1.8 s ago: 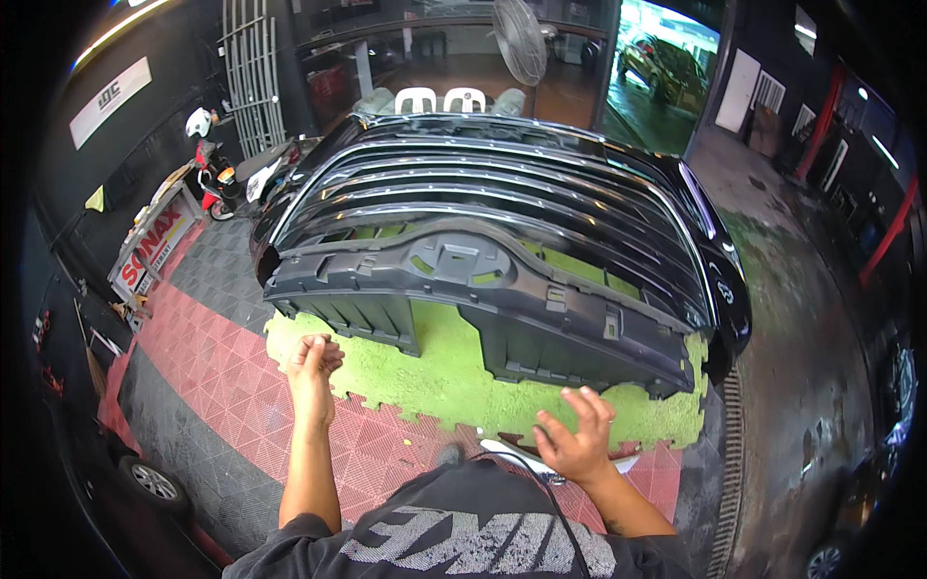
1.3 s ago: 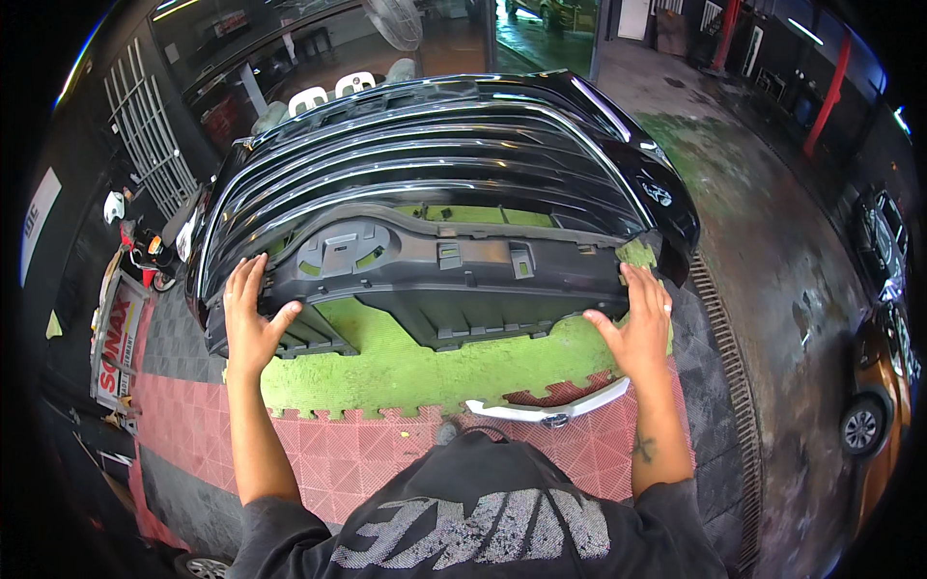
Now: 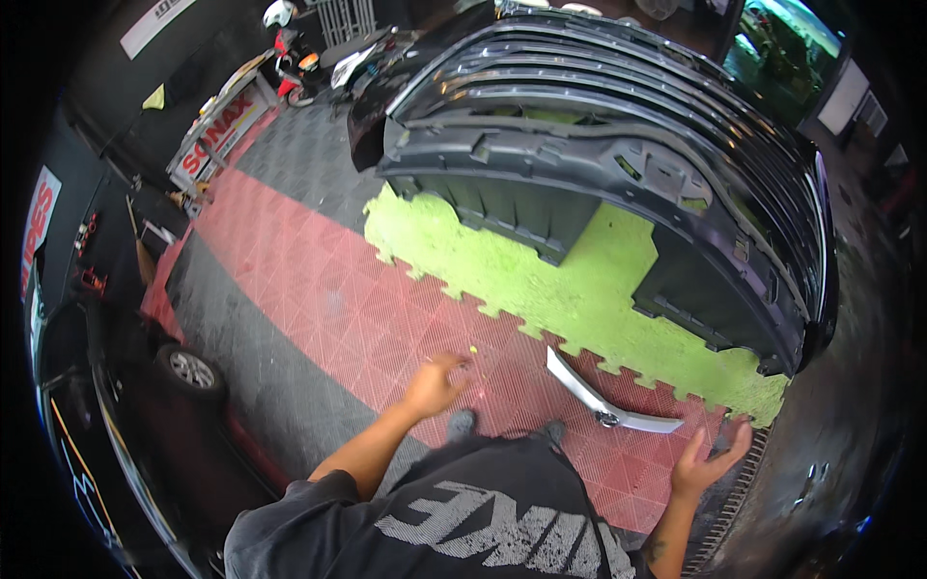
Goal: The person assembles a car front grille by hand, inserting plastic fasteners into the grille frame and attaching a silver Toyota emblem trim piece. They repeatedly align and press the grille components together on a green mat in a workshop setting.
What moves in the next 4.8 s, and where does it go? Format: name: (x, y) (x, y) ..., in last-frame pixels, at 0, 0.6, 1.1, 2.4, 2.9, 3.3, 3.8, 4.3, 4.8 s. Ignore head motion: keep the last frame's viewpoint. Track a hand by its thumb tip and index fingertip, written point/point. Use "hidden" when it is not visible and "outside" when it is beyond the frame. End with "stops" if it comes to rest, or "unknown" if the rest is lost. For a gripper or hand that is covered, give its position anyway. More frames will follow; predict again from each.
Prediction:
silver Toyota emblem trim: (604, 413) (604, 413) (604, 413) (628, 513) (656, 505) (536, 437) (637, 303) (638, 127) (581, 103)
left hand: (468, 379)/(465, 363) (484, 411)/(490, 390) (549, 435)/(549, 419) (613, 523)/(623, 508) (622, 542)/(638, 524) (519, 469)/(548, 456) (579, 416)/(607, 377) (331, 204)/(355, 199) (326, 96)/(352, 88)
right hand: (705, 432)/(743, 420) (558, 553)/(586, 549) (556, 529)/(573, 529) (555, 541)/(564, 540) (587, 541)/(608, 534) (544, 511)/(603, 504) (671, 423)/(720, 366) (766, 236)/(781, 160) (789, 225)/(791, 178)

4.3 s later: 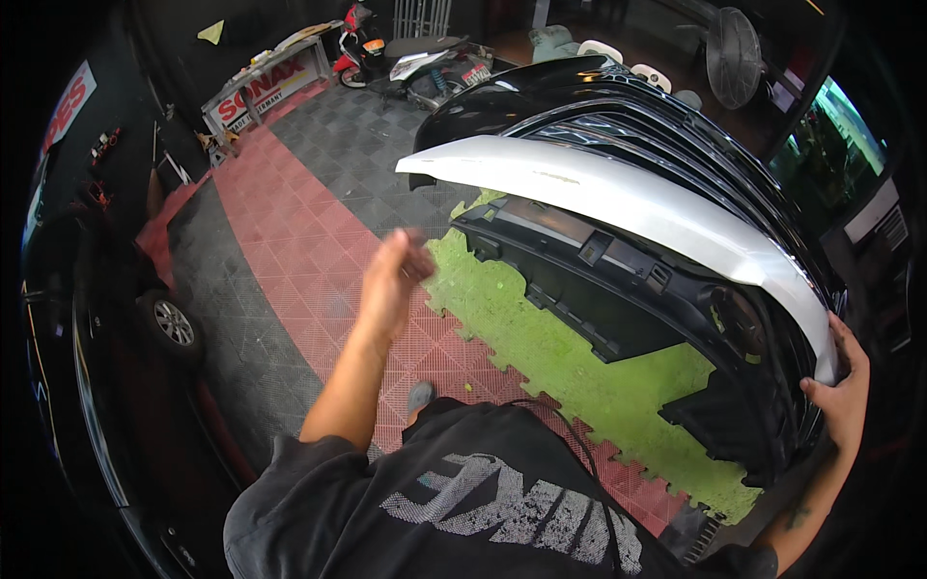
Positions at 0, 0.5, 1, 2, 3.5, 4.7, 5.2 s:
silver Toyota emblem trim: (724, 246) (707, 227) (697, 279) (720, 323) (674, 430) (627, 299) (618, 269)
left hand: (403, 235)/(424, 232) (434, 109)/(460, 108) (451, 210)/(464, 192) (463, 215)/(464, 208) (438, 200)/(465, 206) (432, 230)/(487, 259) (409, 229)/(450, 249)
right hand: (806, 385)/(833, 317) (826, 380)/(834, 330) (775, 408)/(813, 349) (739, 424)/(781, 351) (766, 380)/(757, 383) (801, 373)/(753, 377) (792, 358)/(762, 364)

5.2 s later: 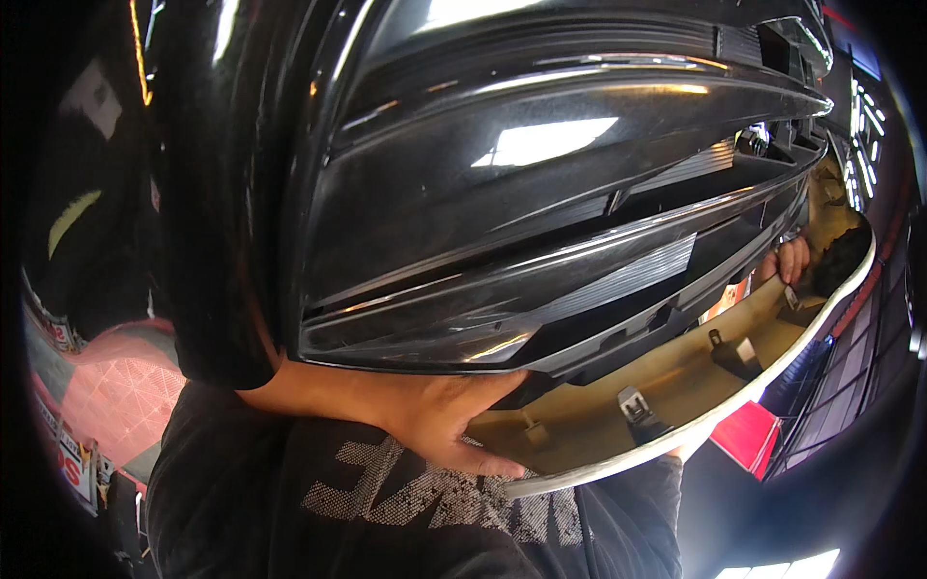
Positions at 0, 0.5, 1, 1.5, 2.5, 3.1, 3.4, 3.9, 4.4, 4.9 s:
silver Toyota emblem trim: (768, 347) (766, 337) (752, 295) (749, 266) (767, 143) (755, 106) (794, 173) (793, 182) (793, 178) (805, 167)
left hand: (509, 482)/(504, 400) (524, 469)/(544, 389) (529, 426)/(543, 366) (517, 447)/(529, 366) (530, 354)/(469, 297) (690, 373)/(735, 477) (740, 208)/(820, 201) (737, 212)/(798, 195) (754, 231)/(811, 212) (755, 184)/(785, 144)
right hand: (834, 266)/(811, 239) (842, 256)/(815, 226) (841, 232)/(810, 199) (805, 235)/(770, 206) (589, 352)/(575, 335) (665, 269)/(665, 250) (739, 209)/(748, 193) (764, 149)/(746, 135) (745, 175)/(750, 149) (735, 174)/(746, 157)

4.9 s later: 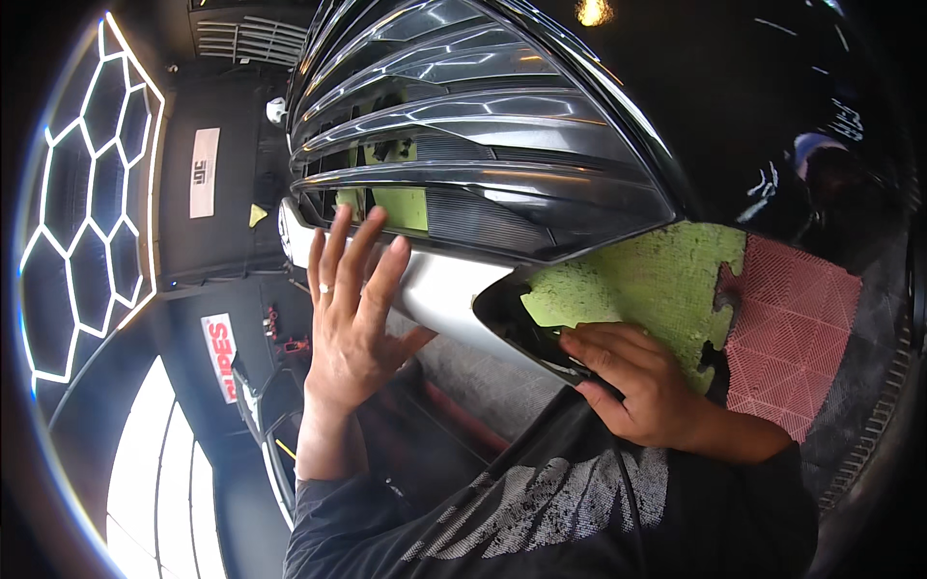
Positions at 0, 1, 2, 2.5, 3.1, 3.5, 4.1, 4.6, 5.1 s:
silver Toyota emblem trim: (326, 253) (341, 244) (295, 237) (294, 250) (282, 265) (301, 281) (351, 191) (345, 210) (342, 214)
left hand: (428, 322)/(411, 236) (444, 302)/(425, 236) (400, 241)/(423, 208) (431, 201)/(439, 203) (421, 206)/(428, 212) (270, 236)/(289, 220) (290, 206)/(309, 196) (305, 207)/(340, 189) (304, 211)/(342, 206)
right hand: (581, 388)/(563, 338) (572, 399)/(551, 351) (591, 265)/(593, 248) (504, 230)/(498, 229) (548, 236)/(522, 254) (532, 228)/(519, 228) (665, 296)/(663, 220) (318, 203)/(394, 200) (321, 204)/(389, 203)

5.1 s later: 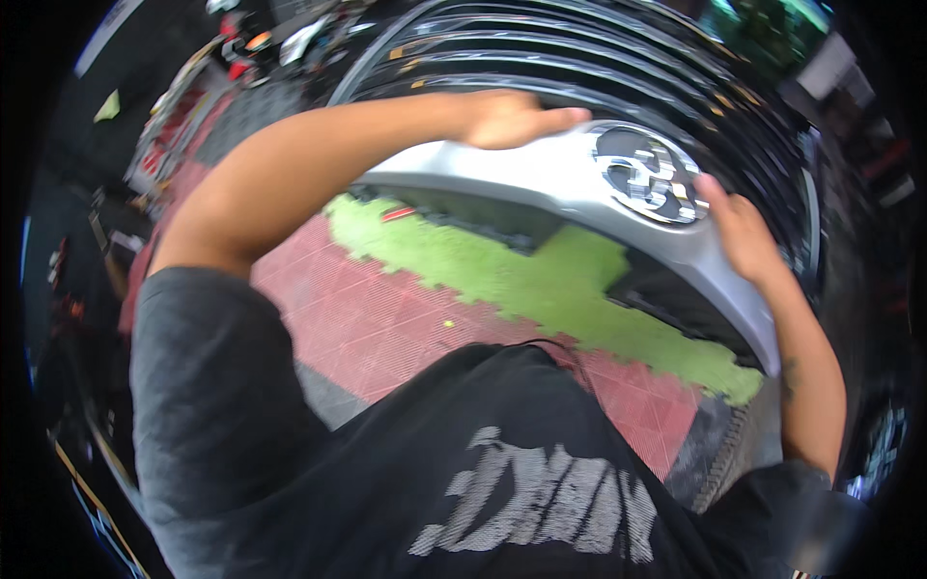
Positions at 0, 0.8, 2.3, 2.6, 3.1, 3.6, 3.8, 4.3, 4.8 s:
red-handled screwdriver: (400, 214) (403, 205) (464, 323) (538, 307) hidden hidden hidden hidden hidden
left hand: (587, 118)/(516, 142) (400, 231)/(395, 208) (438, 357)/(429, 346) (520, 333)/(517, 320) (614, 248)/(614, 231) (606, 244)/(601, 223) (565, 282)/(558, 262) (504, 99)/(461, 134) (498, 116)/(451, 142)
right hand: (705, 178)/(717, 230) (719, 181)/(713, 210) (720, 188)/(713, 223) (713, 225)/(725, 250) (707, 225)/(719, 250) (706, 215)/(717, 241) (708, 215)/(720, 242) (711, 180)/(713, 230) (704, 184)/(708, 234)

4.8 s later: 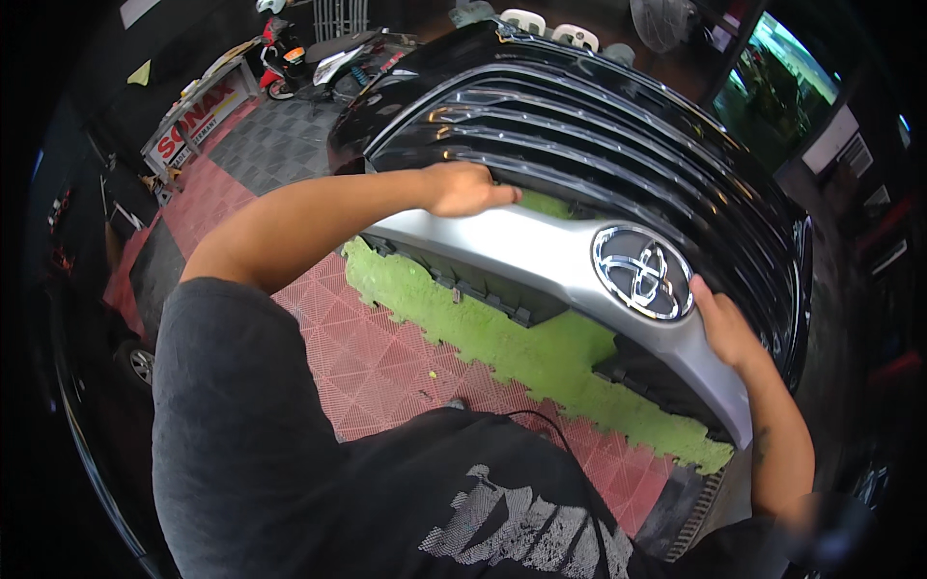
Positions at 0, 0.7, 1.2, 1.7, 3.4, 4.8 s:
silver Toyota emblem trim: (630, 275) (638, 274) (638, 274) (638, 277) (746, 87) hidden
black bumper and grille assembly: (601, 145) (601, 145) (601, 145) (583, 136) (663, 132) (640, 102)
left hand: (520, 195)/(471, 210) (468, 265)/(461, 179) (424, 255)/(423, 170) (431, 252)/(424, 174) (426, 66)/(423, 84) outside
right hand: (696, 276)/(694, 318) (710, 352)/(735, 333) (701, 366)/(742, 333) (677, 387)/(741, 333) (824, 352)/(818, 350) unknown

